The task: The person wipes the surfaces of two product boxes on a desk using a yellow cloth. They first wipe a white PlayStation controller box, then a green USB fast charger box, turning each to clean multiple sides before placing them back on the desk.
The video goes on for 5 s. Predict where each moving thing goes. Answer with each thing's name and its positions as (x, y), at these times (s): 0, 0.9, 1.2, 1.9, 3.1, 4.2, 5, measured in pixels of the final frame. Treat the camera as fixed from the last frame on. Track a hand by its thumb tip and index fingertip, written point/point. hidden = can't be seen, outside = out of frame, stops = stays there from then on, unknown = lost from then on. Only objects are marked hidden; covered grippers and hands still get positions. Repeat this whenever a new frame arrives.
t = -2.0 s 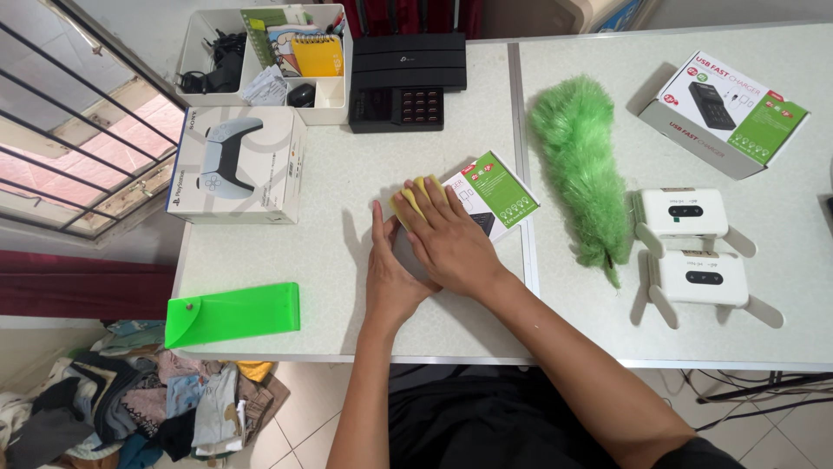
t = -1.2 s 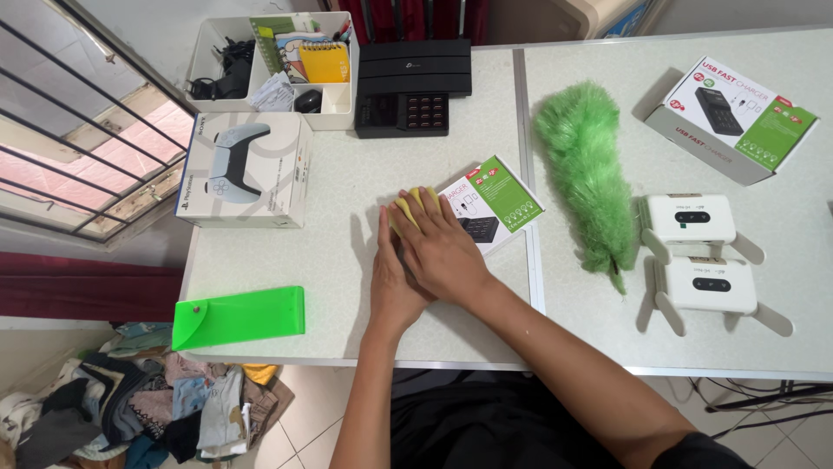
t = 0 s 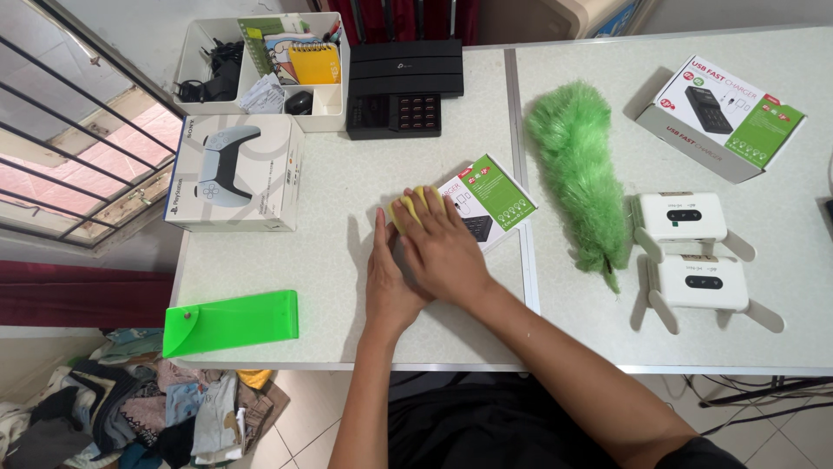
yellow cloth: (414, 206) (475, 208) (464, 220) (420, 206) (409, 194) (476, 192) (438, 231)
right hand: (406, 238)/(400, 200) (470, 237)/(461, 202) (451, 253)/(451, 212) (413, 240)/(406, 201) (395, 227)/(391, 191) (475, 221)/(458, 187) (439, 267)/(422, 233)

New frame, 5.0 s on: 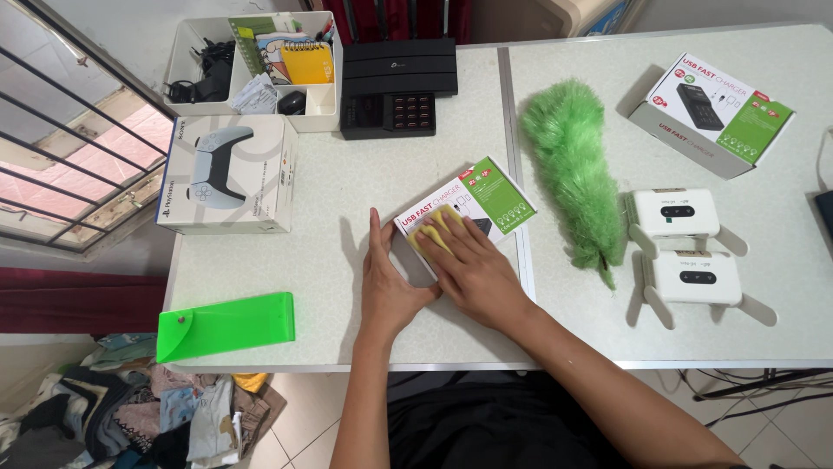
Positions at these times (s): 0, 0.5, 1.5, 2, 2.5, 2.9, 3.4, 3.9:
yellow cloth: (435, 231) (473, 178) (432, 243) (400, 205) (416, 230) (413, 226) (411, 201) (464, 196)
left hand: (450, 284)/(369, 210) (450, 285)/(372, 208) (445, 289)/(368, 210) (441, 274)/(364, 210) (433, 276)/(366, 211) (438, 275)/(372, 210) (450, 287)/(371, 209) (450, 289)/(374, 210)
right hand: (436, 267)/(419, 233) (472, 210)/(456, 175) (432, 283)/(413, 247) (387, 243)/(377, 204) (410, 273)/(394, 230) (404, 264)/(392, 223) (403, 237)/(391, 199) (447, 228)/(445, 187)

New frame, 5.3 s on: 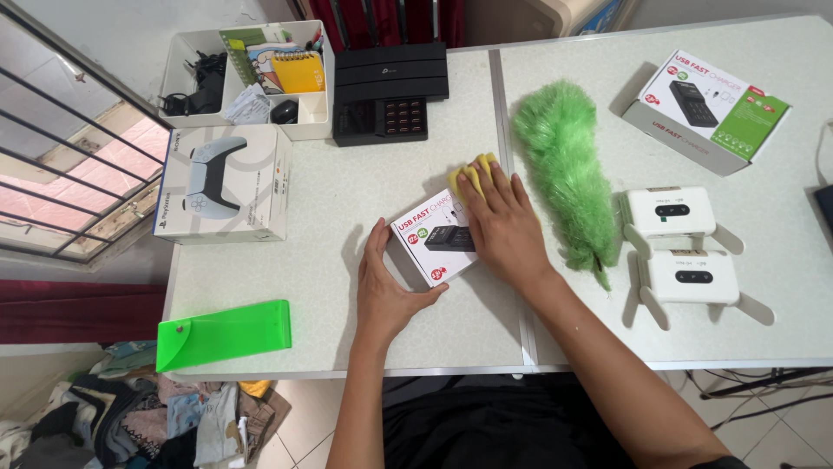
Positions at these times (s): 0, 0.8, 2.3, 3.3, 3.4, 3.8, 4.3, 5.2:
yellow cloth: (474, 179) (404, 209) (432, 238) (442, 170) (417, 191) (434, 221) (454, 170) (458, 238)
right hand: (473, 212)/(465, 173) (398, 246)/(386, 203) (442, 276)/(421, 239) (424, 207)/(423, 164) (403, 226)/(401, 183) (432, 260)/(415, 222) (435, 207)/(434, 162) (458, 274)/(445, 234)

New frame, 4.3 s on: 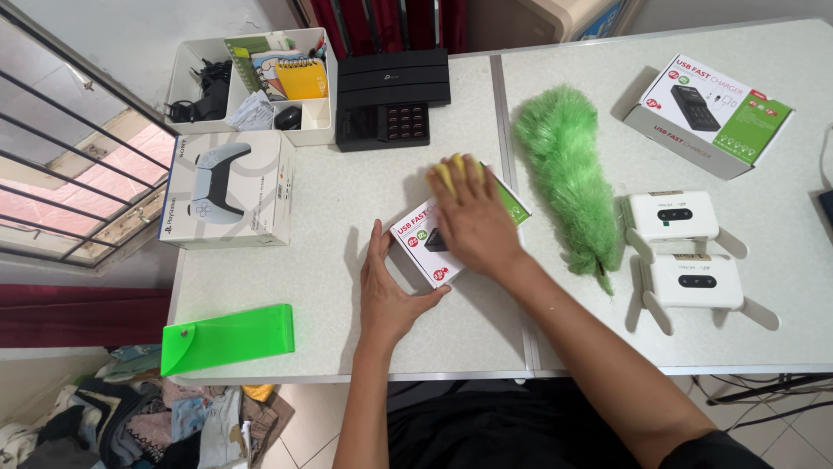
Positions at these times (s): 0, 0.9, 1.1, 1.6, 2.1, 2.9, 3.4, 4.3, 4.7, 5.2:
yellow cloth: (454, 175) (459, 242) (500, 203) (465, 162) (414, 221) (469, 177) (436, 240) (455, 189) (446, 187) (421, 202)
left hand: (448, 293)/(373, 222) (446, 294)/(368, 221) (447, 292)/(371, 220) (446, 291)/(374, 221) (443, 288)/(370, 220) (446, 290)/(373, 221) (443, 288)/(383, 222) (414, 246)/(399, 241) (432, 268)/(395, 232) (421, 262)/(395, 231)
right hand: (436, 212)/(435, 167) (459, 278)/(447, 238) (491, 234)/(485, 194) (451, 194)/(450, 154) (401, 261)/(392, 219) (457, 211)/(450, 172) (432, 279)/(415, 245) (439, 247)/(429, 189) (466, 247)/(421, 184) (444, 247)/(396, 201)

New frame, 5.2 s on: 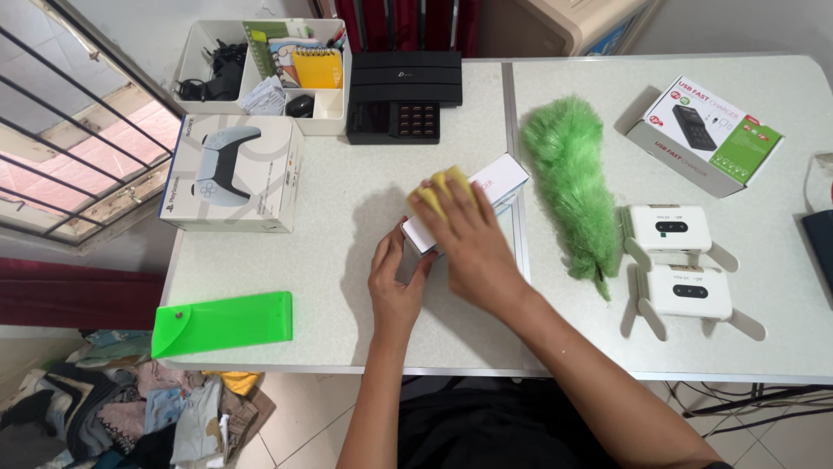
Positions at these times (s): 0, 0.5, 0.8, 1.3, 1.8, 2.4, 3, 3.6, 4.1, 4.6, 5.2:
white and green USB fast charger box: (466, 207) (465, 204) (467, 205) (468, 202) (468, 204) (464, 206) (468, 200) (468, 204) (462, 232) (454, 239) (456, 237)
yellow cloth: (440, 194) (448, 189) (490, 161) (417, 214) (468, 175) (488, 162) (414, 217) (540, 177) (537, 209) (485, 215) (483, 209)
left hand: (432, 255)/(408, 223) (437, 253)/(413, 222) (438, 253)/(412, 221) (428, 259)/(412, 225) (437, 251)/(409, 219) (437, 250)/(411, 220) (430, 260)/(410, 228) (435, 251)/(407, 222) (418, 252)/(393, 221) (407, 247)/(390, 242) (442, 308)/(380, 226)
right hand: (457, 241)/(415, 191) (483, 223)/(421, 190) (511, 208)/(469, 155) (434, 263)/(388, 218) (504, 212)/(442, 172) (513, 207)/(464, 154) (434, 259)/(391, 219) (542, 213)/(529, 146) (544, 236)/(530, 179) (491, 254)/(472, 209) (474, 245)/(469, 200)

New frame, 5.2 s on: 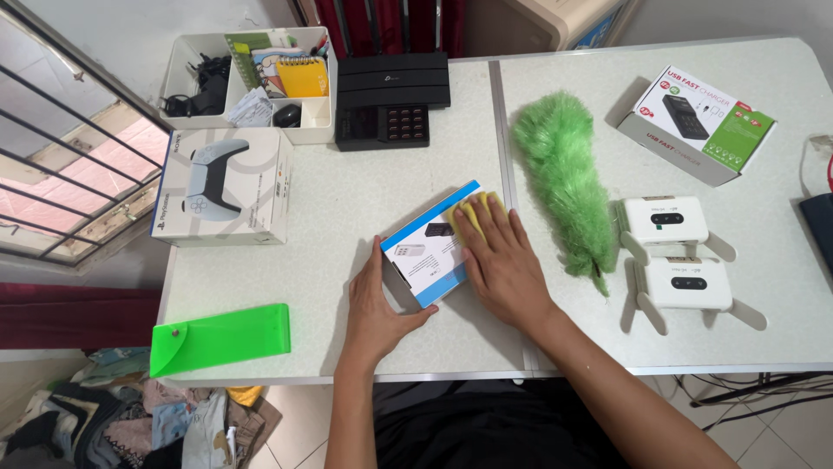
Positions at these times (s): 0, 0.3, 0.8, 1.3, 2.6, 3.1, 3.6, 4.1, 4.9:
yellow cloth: (474, 215) (467, 194) (397, 243) (479, 233) (423, 268) (491, 232) (407, 247) (423, 250) (417, 252)
left hand: (437, 315)/(372, 235) (437, 313)/(374, 234) (421, 293)/(391, 242) (439, 312)/(375, 241) (429, 313)/(377, 240) (442, 310)/(376, 237) (419, 293)/(383, 241) (434, 300)/(380, 238) (432, 306)/(379, 239)
right hand: (466, 251)/(460, 207) (449, 225)/(449, 182) (394, 290)/(374, 247) (472, 271)/(458, 226) (415, 313)/(399, 270) (477, 264)/(470, 223) (403, 285)/(386, 243) (414, 290)/(397, 249) (415, 295)/(399, 254)

